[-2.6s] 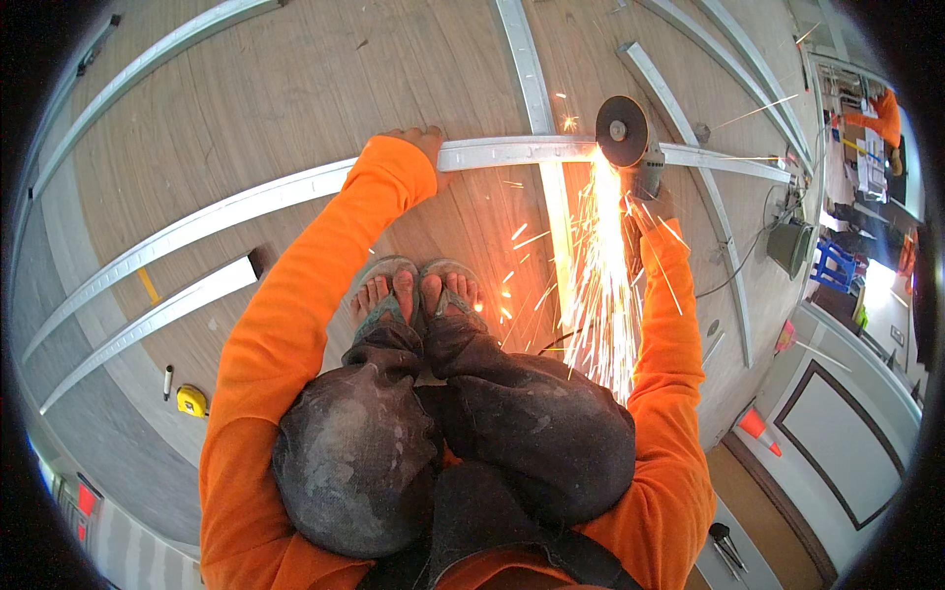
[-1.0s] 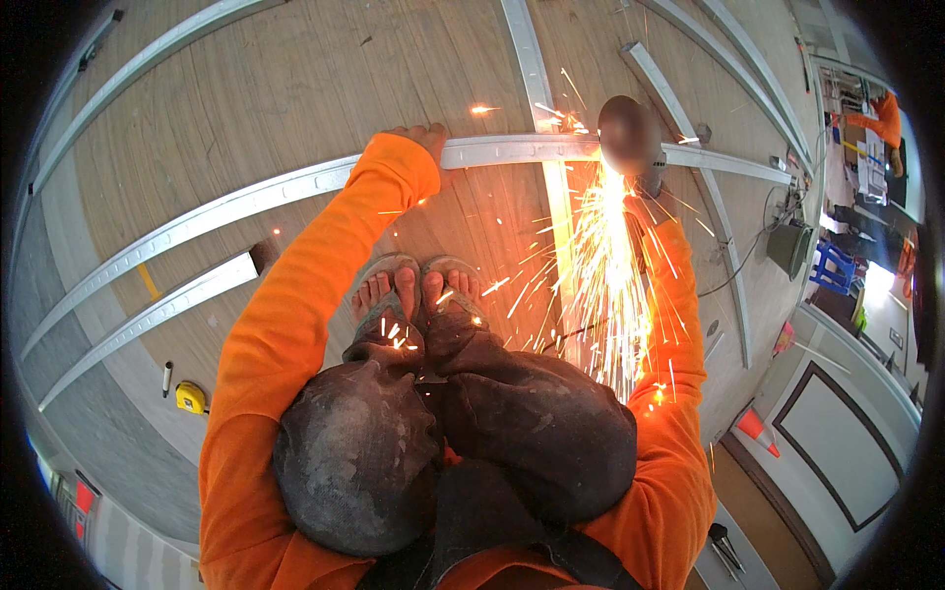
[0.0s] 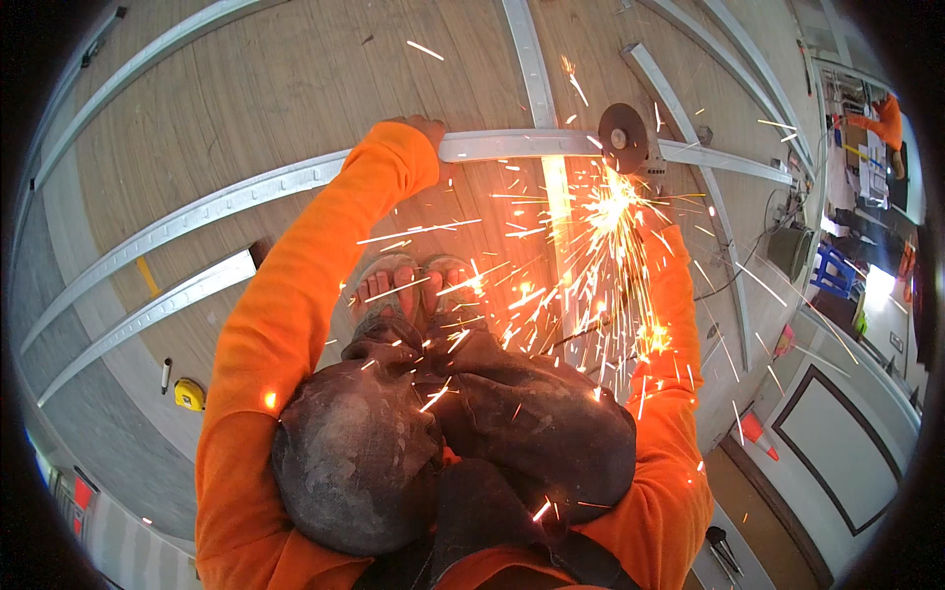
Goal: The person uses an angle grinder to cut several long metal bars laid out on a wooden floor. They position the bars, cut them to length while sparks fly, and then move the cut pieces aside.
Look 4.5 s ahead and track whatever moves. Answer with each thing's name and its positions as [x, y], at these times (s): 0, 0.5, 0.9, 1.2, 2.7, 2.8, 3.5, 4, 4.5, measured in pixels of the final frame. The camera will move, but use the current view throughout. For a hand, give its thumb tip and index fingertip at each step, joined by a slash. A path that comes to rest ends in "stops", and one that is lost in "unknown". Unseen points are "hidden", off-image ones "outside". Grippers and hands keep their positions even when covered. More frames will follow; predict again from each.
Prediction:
angle grinder: [644, 174] [652, 195] [654, 192] [652, 191] [643, 172] [644, 173] [643, 173] [642, 182] [660, 191]

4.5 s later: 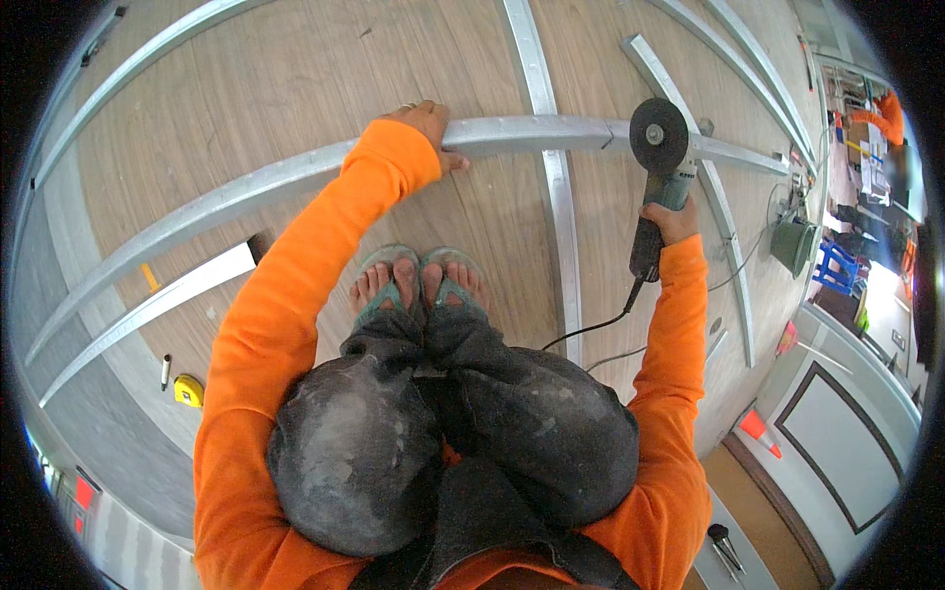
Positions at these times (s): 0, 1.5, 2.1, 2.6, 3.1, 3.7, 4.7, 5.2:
angle grinder: [664, 184] [649, 172] [644, 179] [673, 219] [670, 273] [648, 230] [671, 246] [677, 240]
long square metal bar: [317, 167] [323, 175] [318, 177] [325, 160] [341, 90] stops
left hand: [458, 166]/[437, 133] [451, 166]/[439, 137] [444, 168]/[435, 138] [448, 152]/[434, 122] [468, 107]/[445, 62] [572, 298]/[566, 252] [405, 264]/[392, 257] [421, 258]/[406, 254]
right hand: [644, 207]/[657, 186] [631, 193]/[640, 176] [622, 205]/[637, 186] [653, 233]/[672, 212] [657, 284]/[641, 255] [582, 234]/[595, 229] [630, 253]/[649, 266] [630, 265]/[649, 276]

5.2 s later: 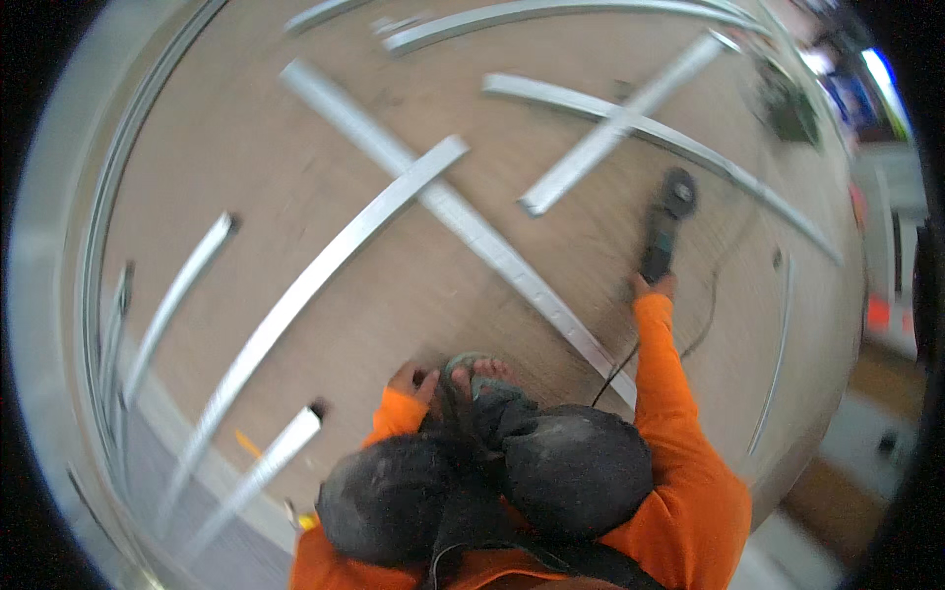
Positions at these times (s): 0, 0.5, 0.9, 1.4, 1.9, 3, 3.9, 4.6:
angle grinder: [664, 229] [655, 253] stops
long square metal bar: [292, 302] [292, 302] [210, 414] [205, 411] [207, 412] [192, 483] [218, 487] [221, 491]
long square metal bar: [258, 475] [258, 475] [229, 506] [244, 478] [290, 391] stops
left hand: [436, 374]/[428, 374] [339, 405]/[350, 410] [272, 424]/[286, 430] [347, 338]/[362, 346] [316, 389]/[340, 389] [193, 452]/[208, 443] [227, 452]/[241, 450] [233, 456]/[248, 456]
right hand: [640, 278]/[669, 275] [522, 277]/[549, 248] [331, 283]/[301, 253] [323, 287]/[304, 257] [310, 301]/[295, 273] [310, 360]/[294, 330] [344, 361]/[325, 337] [337, 371]/[323, 346]

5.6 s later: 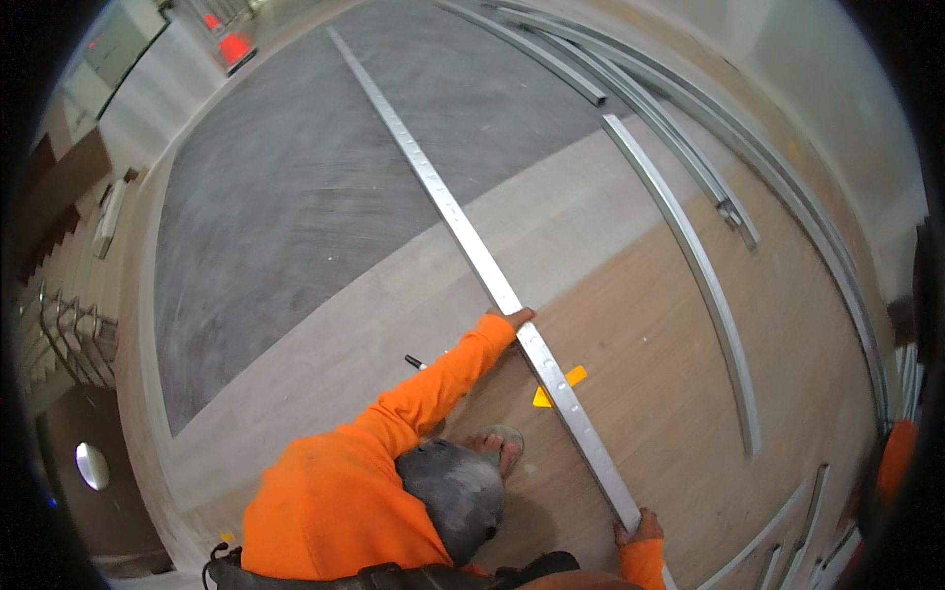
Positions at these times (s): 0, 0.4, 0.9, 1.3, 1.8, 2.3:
long square metal bar: [498, 286] [559, 412] [541, 390] [537, 384] [535, 388] [494, 289]
left hand: [529, 310]/[517, 323] [496, 281]/[489, 302] [489, 270]/[480, 293] [491, 273]/[477, 296] [492, 287]/[475, 305] [467, 260]/[488, 271]
right hand: [617, 525]/[640, 512] [613, 520]/[632, 509] [598, 507]/[619, 492] [596, 502]/[616, 490] [604, 515]/[622, 501] [632, 541]/[656, 518]

